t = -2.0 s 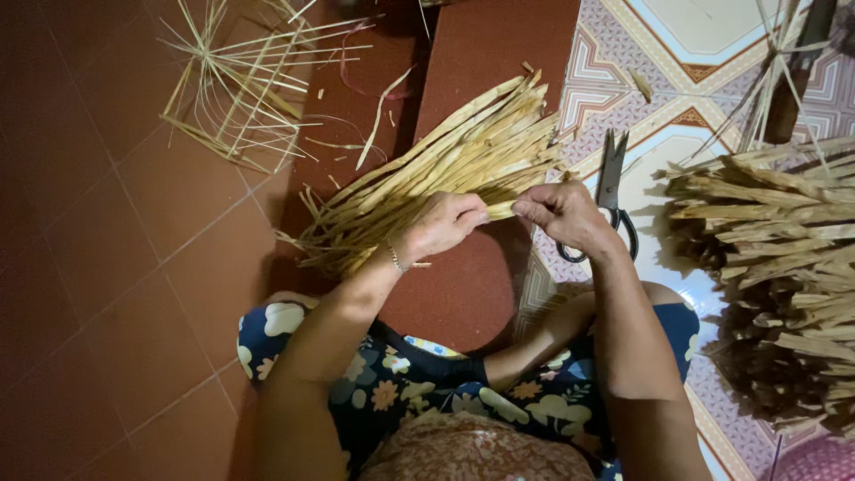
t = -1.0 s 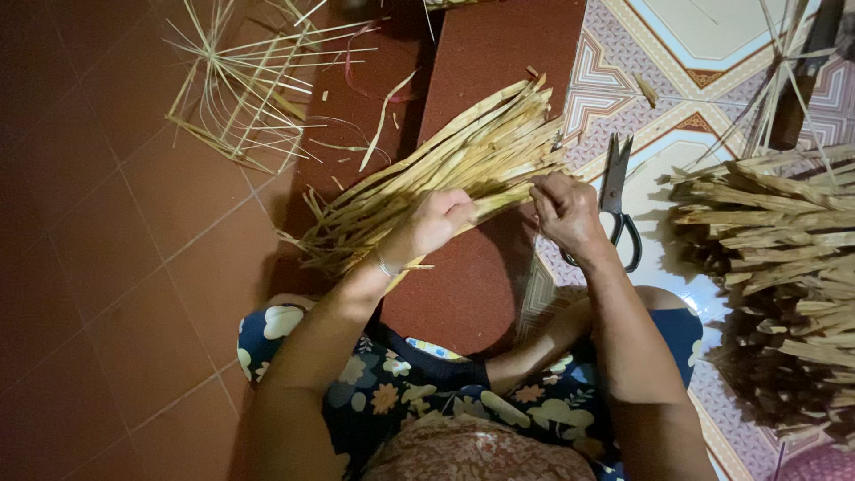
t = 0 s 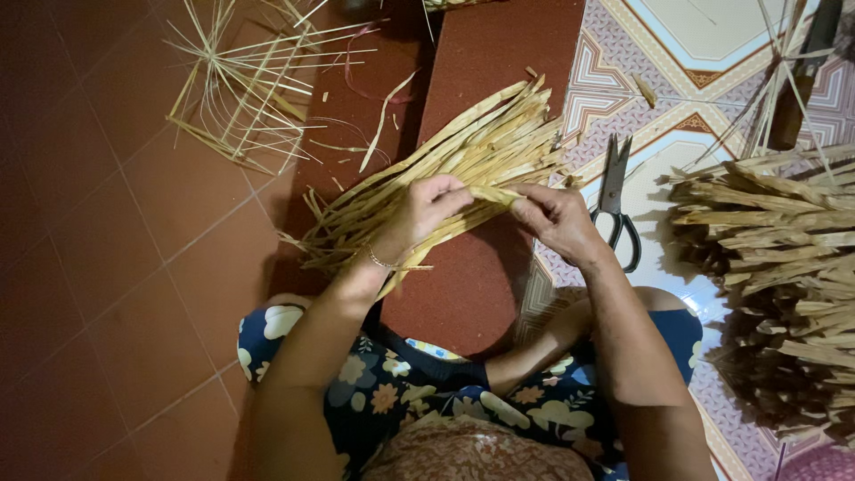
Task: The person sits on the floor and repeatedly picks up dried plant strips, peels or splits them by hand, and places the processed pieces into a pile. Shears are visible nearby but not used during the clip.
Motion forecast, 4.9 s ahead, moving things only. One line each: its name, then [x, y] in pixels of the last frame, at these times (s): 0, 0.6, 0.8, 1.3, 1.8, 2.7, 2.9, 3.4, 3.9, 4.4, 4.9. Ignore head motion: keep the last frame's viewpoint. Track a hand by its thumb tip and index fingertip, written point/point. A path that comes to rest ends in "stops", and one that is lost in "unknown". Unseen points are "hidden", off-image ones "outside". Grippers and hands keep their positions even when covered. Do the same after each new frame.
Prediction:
flat yellow dried strip: [489, 195] [485, 204] [491, 209] [485, 198] [493, 213] [487, 211] [475, 201] [469, 205] outside hidden hidden
left hand: [469, 198]/[468, 204] [471, 198]/[464, 203] [475, 215]/[471, 229] [469, 197]/[468, 183] [486, 221]/[486, 225] [486, 203]/[494, 201] [449, 196]/[453, 182] [432, 183]/[443, 171] [457, 220]/[457, 218] [446, 228]/[439, 206] [462, 213]/[461, 214]
right hand: [515, 207]/[508, 195] [512, 207]/[510, 217] [515, 203]/[513, 199] [504, 211]/[513, 211] [506, 212]/[507, 205] [492, 220]/[488, 213] [522, 213]/[514, 213] [533, 230]/[524, 223] outside [825, 189]/[839, 183] [530, 187]/[525, 202]

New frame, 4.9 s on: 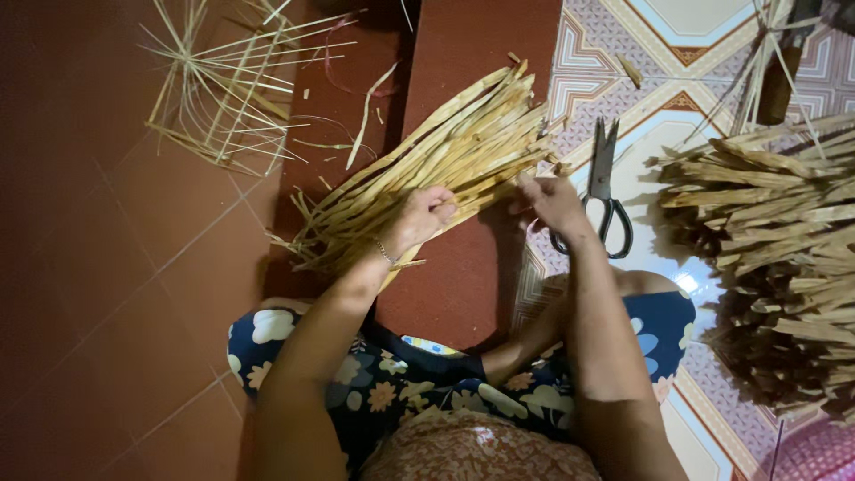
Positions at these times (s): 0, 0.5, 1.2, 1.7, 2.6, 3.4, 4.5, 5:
bunch of thin dried strips: [488, 191] [503, 193] [590, 226] [530, 260] [500, 267] [516, 248] [577, 238] [584, 232]
left hand: [454, 206]/[454, 208] [465, 241]/[467, 211] [440, 197]/[439, 208] [331, 140]/[376, 152] [440, 209]/[451, 223] [464, 325]/[456, 333] [431, 240]/[436, 241] [473, 182]/[476, 183]
right hand: [521, 178]/[516, 193] [559, 159]/[551, 160] [695, 135]/[670, 141] [540, 159]/[527, 171] [514, 170]/[487, 178] [563, 154]/[555, 146] [631, 153]/[624, 152] [621, 144]/[619, 152]

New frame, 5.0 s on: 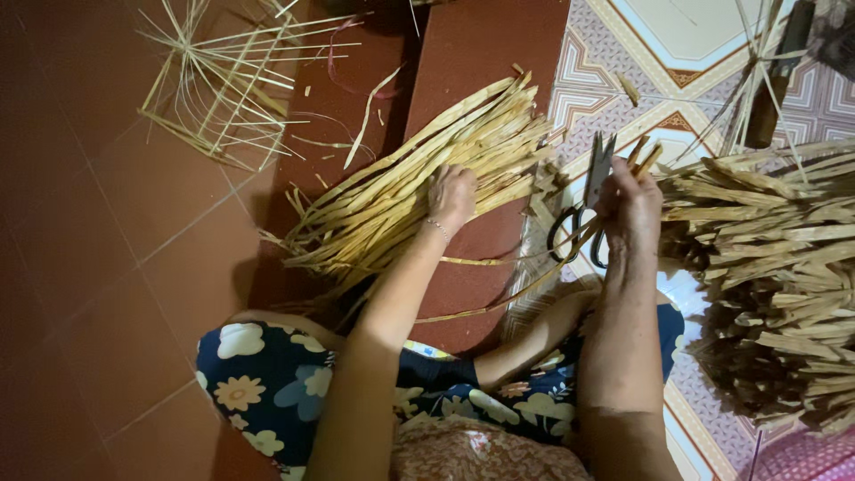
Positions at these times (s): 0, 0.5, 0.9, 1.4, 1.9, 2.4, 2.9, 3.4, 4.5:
bunch of thin dried strips: [577, 243] [548, 220] [568, 221] [579, 246] [552, 246] [569, 231] [752, 279] outside hidden
wide golden dried strip with brown tip: hidden hidden hidden hidden [520, 182] [539, 182] [515, 171] [525, 196] [533, 194]
left hand: [469, 188]/[471, 189] [512, 217]/[514, 217] [494, 252]/[494, 254] [465, 203]/[464, 203] [505, 197]/[505, 186] [498, 212]/[498, 197] [481, 206]/[485, 197] [493, 228]/[492, 215] [498, 203]/[518, 176]
right hand: [618, 159]/[615, 166] [597, 163]/[596, 172] [672, 161]/[663, 171] [650, 164]/[647, 172] [569, 172]/[572, 171] [610, 158]/[613, 158] outside [740, 240]/[736, 210] [607, 203]/[613, 158]

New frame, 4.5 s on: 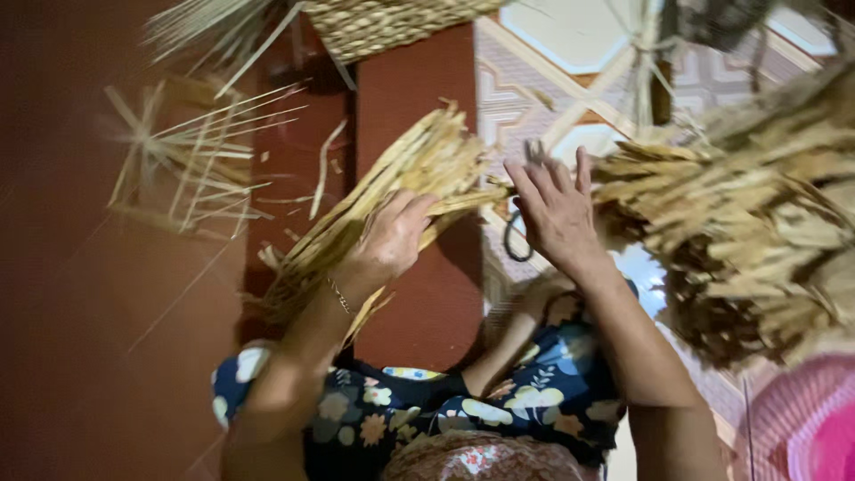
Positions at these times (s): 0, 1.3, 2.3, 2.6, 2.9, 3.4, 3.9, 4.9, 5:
wide golden dried strip with brown tip: [452, 204] [394, 233] [415, 245] [416, 245] [418, 248] [414, 239] [397, 228] [421, 234] [417, 228]
left hand: [424, 219]/[434, 192] [365, 222]/[372, 220] [408, 256]/[412, 257] [411, 259]/[412, 235] [423, 256]/[422, 233] [409, 236]/[411, 233] [375, 246]/[373, 233] [402, 247]/[407, 257] [403, 245]/[404, 250]
right hand: [518, 198]/[507, 159] [424, 240]/[420, 234] [430, 238]/[428, 235] [426, 240]/[424, 237] [427, 247]/[425, 239] [426, 250]/[425, 244] [459, 216]/[453, 202] [441, 221]/[438, 217] [438, 224]/[435, 215]

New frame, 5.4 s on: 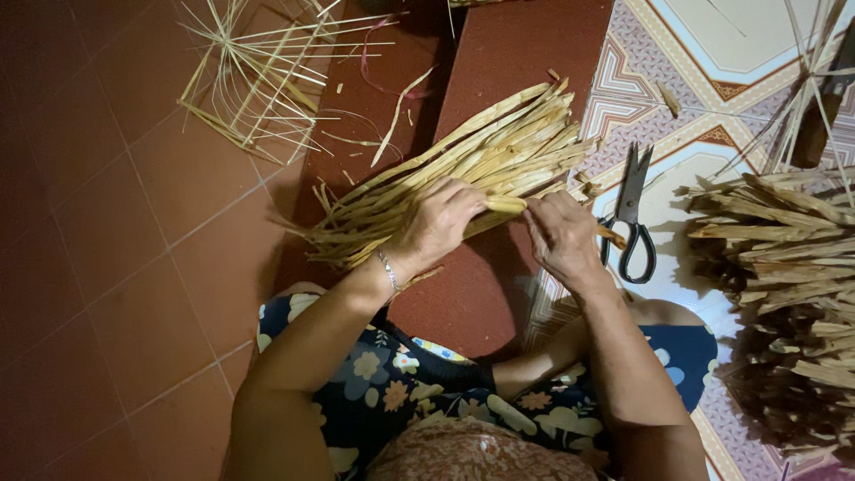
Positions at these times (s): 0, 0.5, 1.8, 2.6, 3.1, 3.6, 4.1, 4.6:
wide golden dried strip with brown tip: [504, 204] [512, 224] [499, 201] [515, 213] [509, 211] [517, 224] [513, 226] [511, 197]
left hand: [483, 205]/[486, 199] [500, 238]/[508, 201] [476, 202]/[479, 194] [497, 226]/[496, 230] [487, 214]/[488, 217] [513, 239]/[520, 206] [504, 227]/[512, 217] [475, 209]/[480, 200]
right hand: [526, 211]/[529, 206] [525, 217]/[525, 210] [542, 226]/[537, 187] [532, 207]/[534, 204] [528, 212]/[531, 207] [526, 222]/[526, 207] [518, 223]/[523, 213] [588, 195]/[587, 184]

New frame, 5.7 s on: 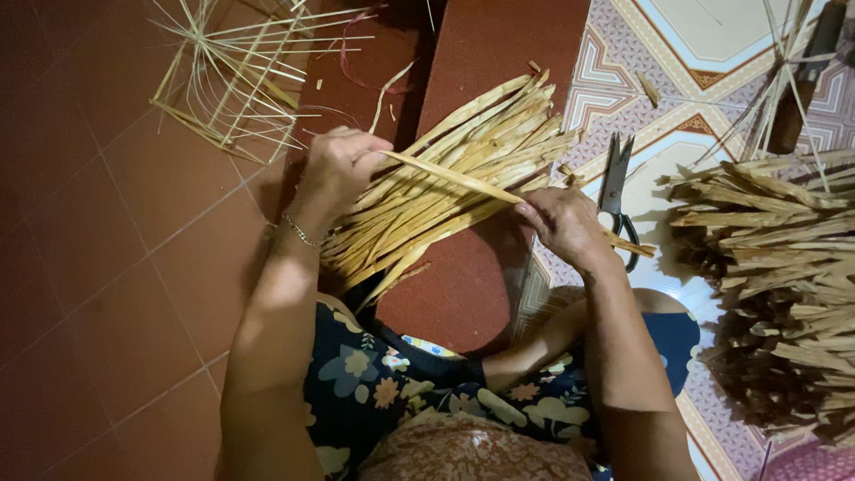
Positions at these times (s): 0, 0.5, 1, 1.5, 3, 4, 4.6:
wide golden dried strip with brown tip: [461, 179] [569, 106] outside outside hidden hidden hidden
wide pale yellow dried strip: hidden hidden hidden hidden [480, 185] [488, 209] [487, 200]
left hand: [381, 150]/[388, 150] [405, 153]/[402, 102] [436, 180]/[450, 153] [450, 213]/[453, 201] [437, 186]/[455, 162] [469, 219]/[465, 230] [468, 188]/[462, 197]
right hand: [520, 210]/[530, 212] [632, 170]/[619, 151] outside outside [532, 197]/[531, 189] [518, 200]/[516, 197] [506, 204]/[508, 211]

